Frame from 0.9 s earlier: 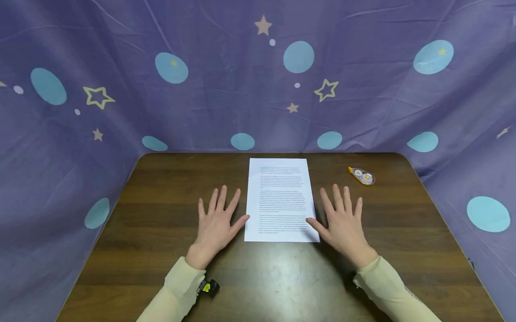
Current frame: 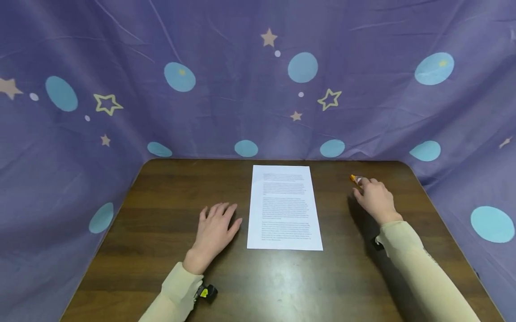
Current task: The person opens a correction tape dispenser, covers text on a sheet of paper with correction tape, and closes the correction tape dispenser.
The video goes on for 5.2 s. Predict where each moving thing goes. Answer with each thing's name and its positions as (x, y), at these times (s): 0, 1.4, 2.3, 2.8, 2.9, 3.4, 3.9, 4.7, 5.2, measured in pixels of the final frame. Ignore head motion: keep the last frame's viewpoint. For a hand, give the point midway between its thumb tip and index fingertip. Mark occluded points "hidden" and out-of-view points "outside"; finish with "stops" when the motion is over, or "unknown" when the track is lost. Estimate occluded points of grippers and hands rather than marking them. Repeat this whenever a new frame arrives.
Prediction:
orange and clear correction tape dispenser: (360, 182) (358, 185) (339, 193) (320, 201) (317, 202) (307, 203) (302, 203) (297, 206) (297, 208)
left hand: (232, 213) (231, 215) (233, 217) (234, 217) (234, 217) (231, 216) (230, 217) (241, 217) (266, 212)
right hand: (351, 187) (356, 188) (336, 196) (318, 205) (315, 206) (303, 207) (297, 209) (295, 208) (292, 209)

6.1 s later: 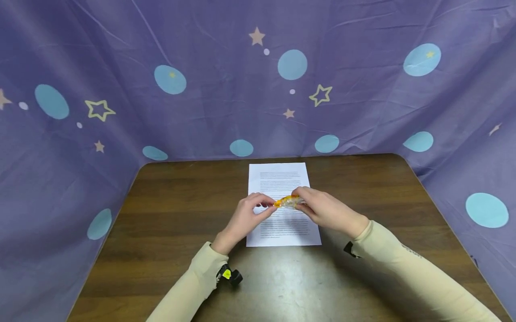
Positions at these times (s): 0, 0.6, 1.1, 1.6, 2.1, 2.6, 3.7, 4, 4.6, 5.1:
orange and clear correction tape dispenser: (289, 202) (289, 203) (291, 196) (286, 177) (273, 169) (267, 168) (266, 169) (268, 169) (273, 169) (280, 169)
left hand: (271, 208) (275, 211) (274, 211) (256, 199) (258, 190) stops
right hand: (288, 204) (283, 206) (281, 200) (277, 181) (264, 172) (258, 172) (258, 173) (260, 173) (266, 173) (272, 174)

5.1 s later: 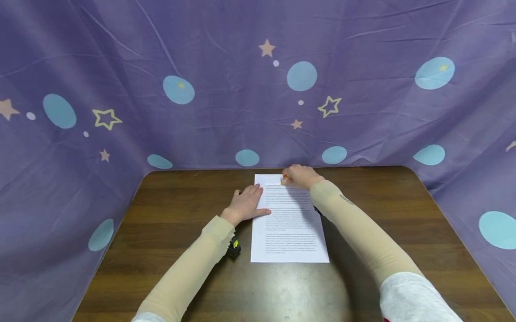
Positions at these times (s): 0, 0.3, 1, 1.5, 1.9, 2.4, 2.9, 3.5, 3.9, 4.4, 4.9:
orange and clear correction tape dispenser: (286, 179) (290, 179) (300, 179) (308, 178) (311, 179) (312, 179) (306, 178) (291, 180) (287, 179) stops
right hand: (278, 184) (283, 184) (292, 183) (300, 183) (303, 182) (303, 183) (297, 181) (282, 184) (278, 185) stops

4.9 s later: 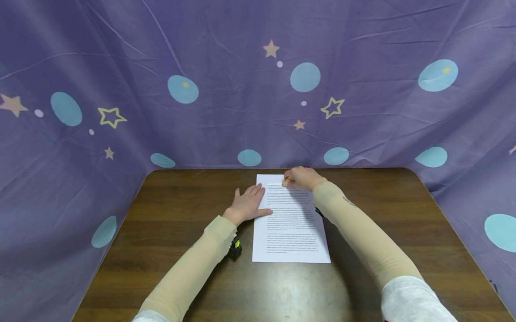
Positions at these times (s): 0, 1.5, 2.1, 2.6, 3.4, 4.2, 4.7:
orange and clear correction tape dispenser: (288, 180) (296, 180) (301, 180) (303, 180) (308, 180) (314, 180) (313, 181)
right hand: (279, 185) (288, 185) (292, 184) (295, 184) (301, 184) stops

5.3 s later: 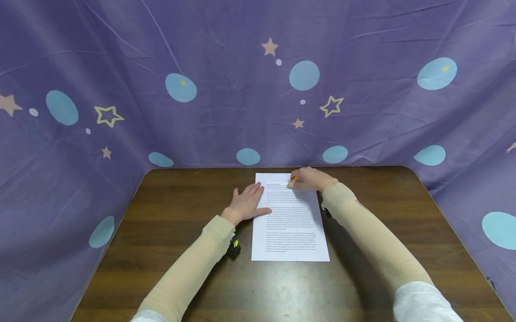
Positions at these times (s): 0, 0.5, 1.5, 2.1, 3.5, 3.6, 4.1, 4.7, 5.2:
orange and clear correction tape dispenser: (293, 181) (283, 181) (279, 183) (279, 183) (289, 182) (290, 182) (294, 183) (299, 183) (306, 183)
right hand: (285, 185) (275, 185) (270, 188) (271, 188) (281, 188) (281, 188) (286, 187) (291, 188) (298, 187)

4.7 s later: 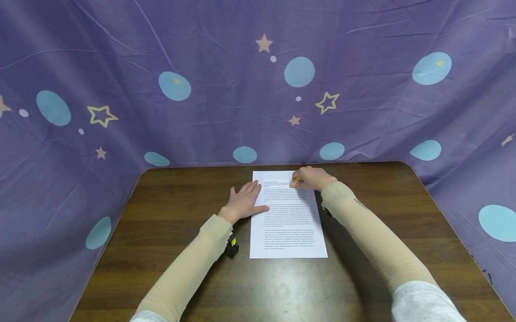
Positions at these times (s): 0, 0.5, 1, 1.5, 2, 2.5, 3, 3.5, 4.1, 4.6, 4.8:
orange and clear correction tape dispenser: (296, 181) (303, 180) (302, 180) (288, 182) (280, 183) (280, 183) (280, 183) (285, 183) (293, 183) (299, 184) (300, 183)
right hand: (288, 185) (295, 184) (294, 185) (280, 187) (272, 188) (272, 187) (272, 188) (277, 189) (284, 188) (290, 188) (293, 187)

